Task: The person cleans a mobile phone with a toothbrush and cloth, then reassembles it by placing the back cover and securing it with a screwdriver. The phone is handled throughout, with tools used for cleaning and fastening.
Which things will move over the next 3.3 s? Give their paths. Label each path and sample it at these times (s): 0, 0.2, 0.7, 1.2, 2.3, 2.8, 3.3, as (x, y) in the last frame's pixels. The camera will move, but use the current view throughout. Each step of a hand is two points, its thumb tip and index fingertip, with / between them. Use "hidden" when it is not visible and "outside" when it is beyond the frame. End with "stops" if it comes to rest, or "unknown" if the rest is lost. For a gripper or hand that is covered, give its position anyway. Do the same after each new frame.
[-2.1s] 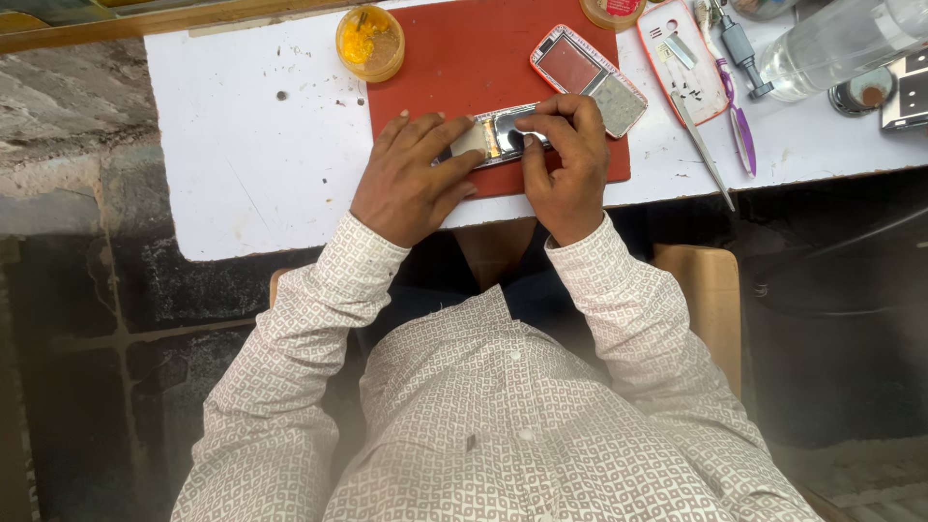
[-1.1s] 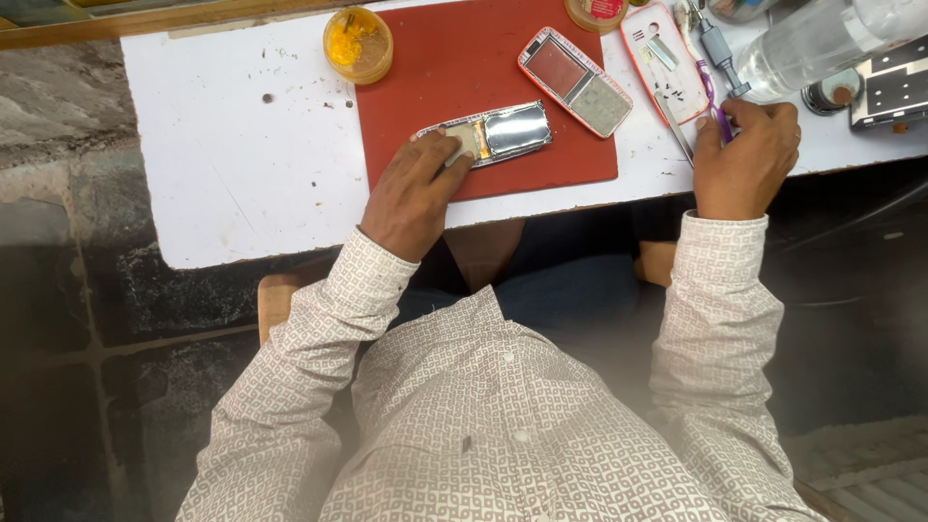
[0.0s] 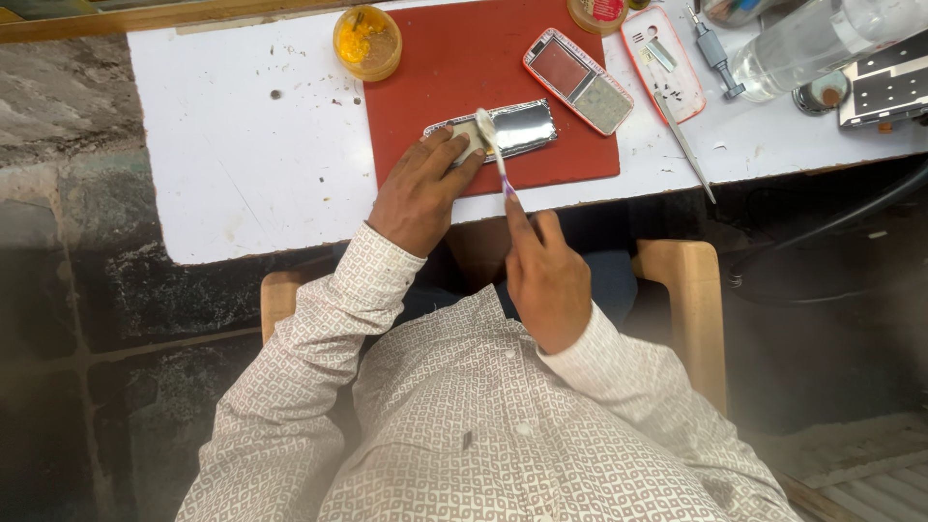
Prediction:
purple and white toothbrush: (506, 183) (513, 204) (505, 187) (508, 178) (718, 108) stops
left hand: (453, 175)/(475, 149) (453, 175)/(473, 150) (452, 182)/(455, 147) (452, 179)/(431, 130) (448, 182)/(435, 122) (451, 180)/(439, 131) (453, 182)/(432, 116)
right hand: (519, 248)/(513, 199) (528, 266)/(521, 219) (522, 248)/(511, 205) (536, 235)/(527, 201) (568, 151)/(576, 130) (517, 157)/(539, 109) (542, 154)/(556, 122)

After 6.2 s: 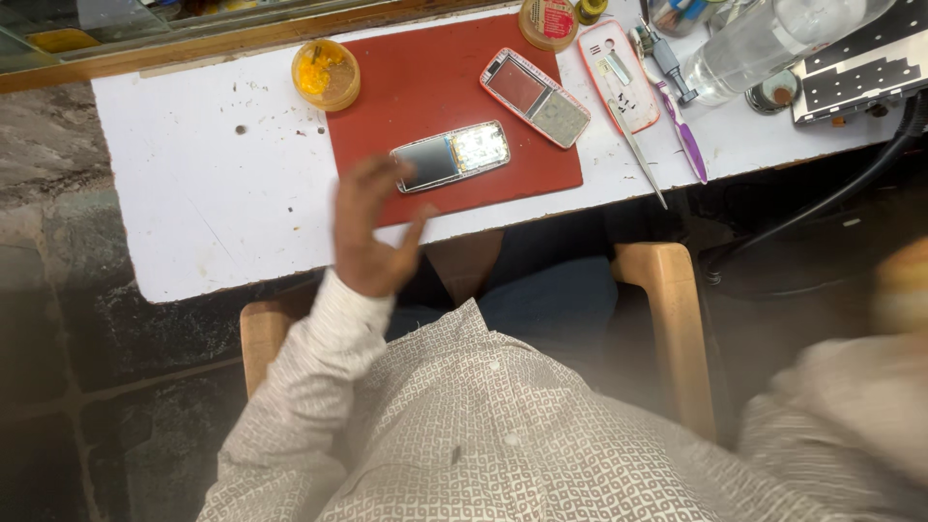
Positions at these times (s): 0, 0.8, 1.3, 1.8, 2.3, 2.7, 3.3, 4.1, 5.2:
orange phone front cover with keypad: (535, 97) (535, 97) (535, 97) (535, 97) (535, 97) (535, 97) (535, 97) (535, 97) (530, 79)
orange floral cloth: (902, 287) (481, 250) (523, 233) (457, 269) (446, 263) (425, 160) (431, 171) (502, 219) (518, 198)
left hand: (438, 217)/(411, 168) (431, 199)/(399, 151) (419, 190)/(386, 123) (424, 190)/(384, 136) stops
right hand: (808, 391)/(792, 354) (481, 195)/(481, 175) (436, 190)/(421, 148) (446, 181)/(430, 143) (436, 187)/(412, 147) (435, 191)/(420, 148) (448, 206)/(427, 164) (556, 133)/(533, 96) (548, 93)/(538, 96)

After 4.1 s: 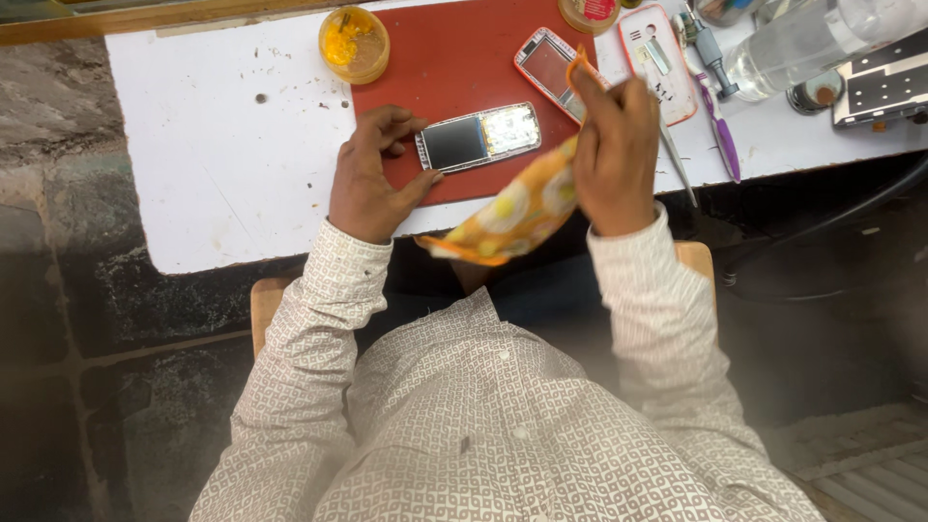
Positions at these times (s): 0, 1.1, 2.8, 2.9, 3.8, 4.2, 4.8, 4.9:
orange phone front cover with keypad: (558, 74) (559, 63) (565, 78) (565, 78) (571, 77) (598, 85) (584, 85) (584, 85)
orange floral cloth: (519, 207) (535, 187) (869, 104) stops
left hand: (438, 176)/(401, 117) (440, 176)/(406, 117) (438, 178)/(404, 112) (438, 182)/(406, 110) (439, 183)/(409, 111) (441, 187)/(413, 115) (440, 184)/(426, 124) (440, 183)/(428, 122)
right hand: (580, 122)/(559, 81) (573, 79)/(562, 82) unknown

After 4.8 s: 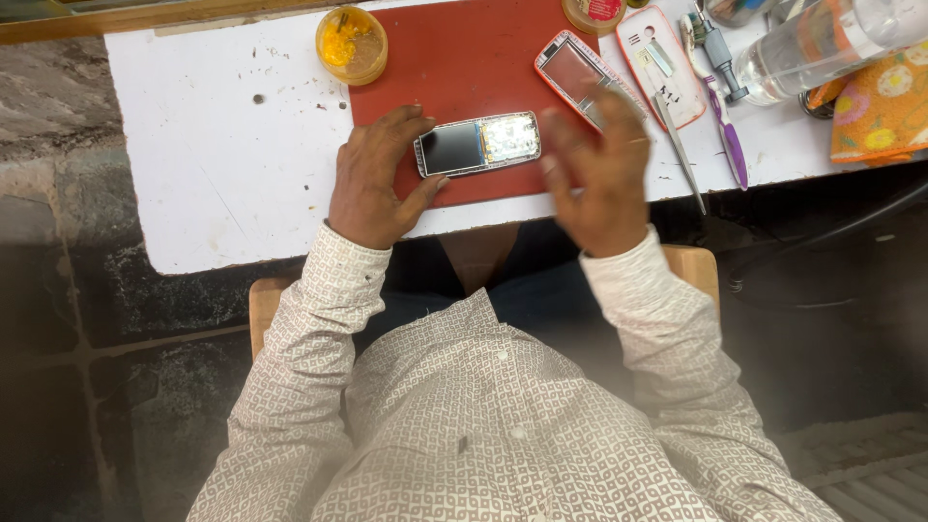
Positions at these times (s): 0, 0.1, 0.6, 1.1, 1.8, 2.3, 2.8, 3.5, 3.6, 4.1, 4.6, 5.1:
orange phone front cover with keypad: (586, 81) (586, 81) (586, 81) (586, 81) (586, 81) (603, 77) (590, 62) (556, 62) (556, 58) (481, 126) (483, 134) (484, 136)
left hand: (442, 184)/(428, 124) (442, 183)/(430, 121) (508, 192)/(495, 137) (498, 188)/(494, 139) (505, 192)/(492, 143) (501, 186)/(489, 132) (443, 188)/(410, 112) (444, 186)/(416, 109) (442, 180)/(415, 101) (442, 166)/(402, 81) (438, 174)/(433, 114) (434, 172)/(436, 134)
right hand: (549, 158)/(555, 116) (521, 179)/(521, 136) (520, 182)/(527, 133) (493, 174)/(505, 121) (577, 128)/(599, 94) (583, 129)/(634, 64) (616, 105)/(613, 58) (608, 81)/(574, 28) (610, 80)/(574, 29) (512, 158)/(484, 107) (508, 173)/(479, 135) (512, 179)/(486, 147)

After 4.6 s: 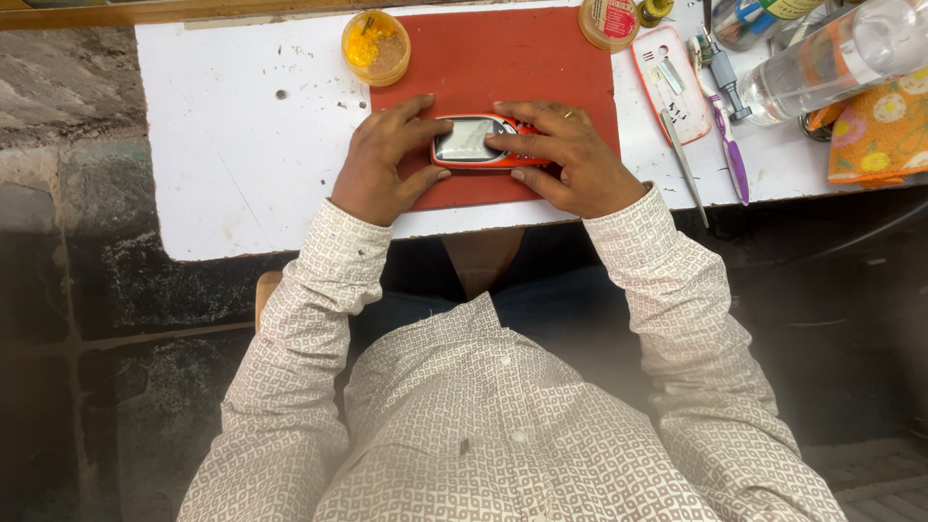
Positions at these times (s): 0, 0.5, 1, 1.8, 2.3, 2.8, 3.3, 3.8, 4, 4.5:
white mobile phone body with screen: (486, 149) (487, 148) (489, 153) (500, 120) (503, 117) (493, 115) (483, 115) (489, 107) (489, 108) (476, 120)
orange phone front cover with keypad: (493, 142) (494, 143) (489, 133) (500, 105) (504, 104) (494, 94) (474, 138) stops
left hand: (446, 179)/(444, 121) (442, 177)/(446, 140) (445, 161)/(447, 119) (461, 123)/(458, 89) (470, 126)/(467, 89) (473, 117)/(443, 60) (476, 136)/(443, 56) (475, 132)/(450, 67) (476, 130)/(454, 69) (467, 125)/(444, 74)
right hand: (514, 181)/(488, 143) (517, 187)/(494, 155) (521, 165)/(501, 129) (535, 139)/(530, 96) (544, 132)/(547, 90) (539, 130)/(545, 98) (529, 134)/(526, 104) (529, 131)/(503, 114) (529, 132)/(507, 107) (489, 175)/(483, 112)

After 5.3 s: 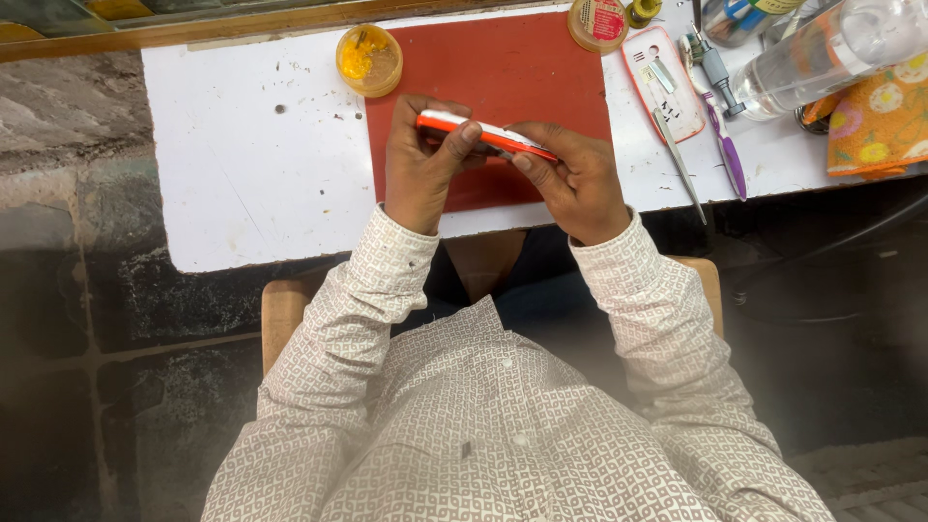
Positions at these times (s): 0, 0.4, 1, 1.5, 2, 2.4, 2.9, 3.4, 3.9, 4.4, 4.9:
white mobile phone body with screen: (487, 130) (489, 149) (493, 147) (496, 123) (517, 122) (527, 138) (520, 142) (502, 172) (487, 167) (479, 159) (479, 144)
orange phone front cover with keypad: (487, 139) (492, 149) (494, 145) (495, 136) (514, 131) (527, 149) (520, 156) (505, 156) (487, 160) (479, 146) (481, 123)
left hand: (471, 128)/(448, 116) (473, 131)/(459, 120) (434, 129)/(449, 124) (481, 143)/(489, 110) (499, 139)/(503, 112) (504, 162)/(505, 136) (505, 163)/(506, 127) (489, 190)/(500, 141) (481, 179)/(477, 151) (459, 165)/(458, 136) (468, 141)/(460, 105)
right hand: (513, 157)/(510, 130) (532, 139)/(517, 121) (554, 121)/(540, 105) (508, 141)/(515, 111) (520, 138)/(529, 116) (553, 155)/(562, 128) (541, 157)/(548, 134) (541, 126)/(520, 130) (499, 173)/(495, 149) (511, 160)/(512, 137) (502, 149)/(507, 122)

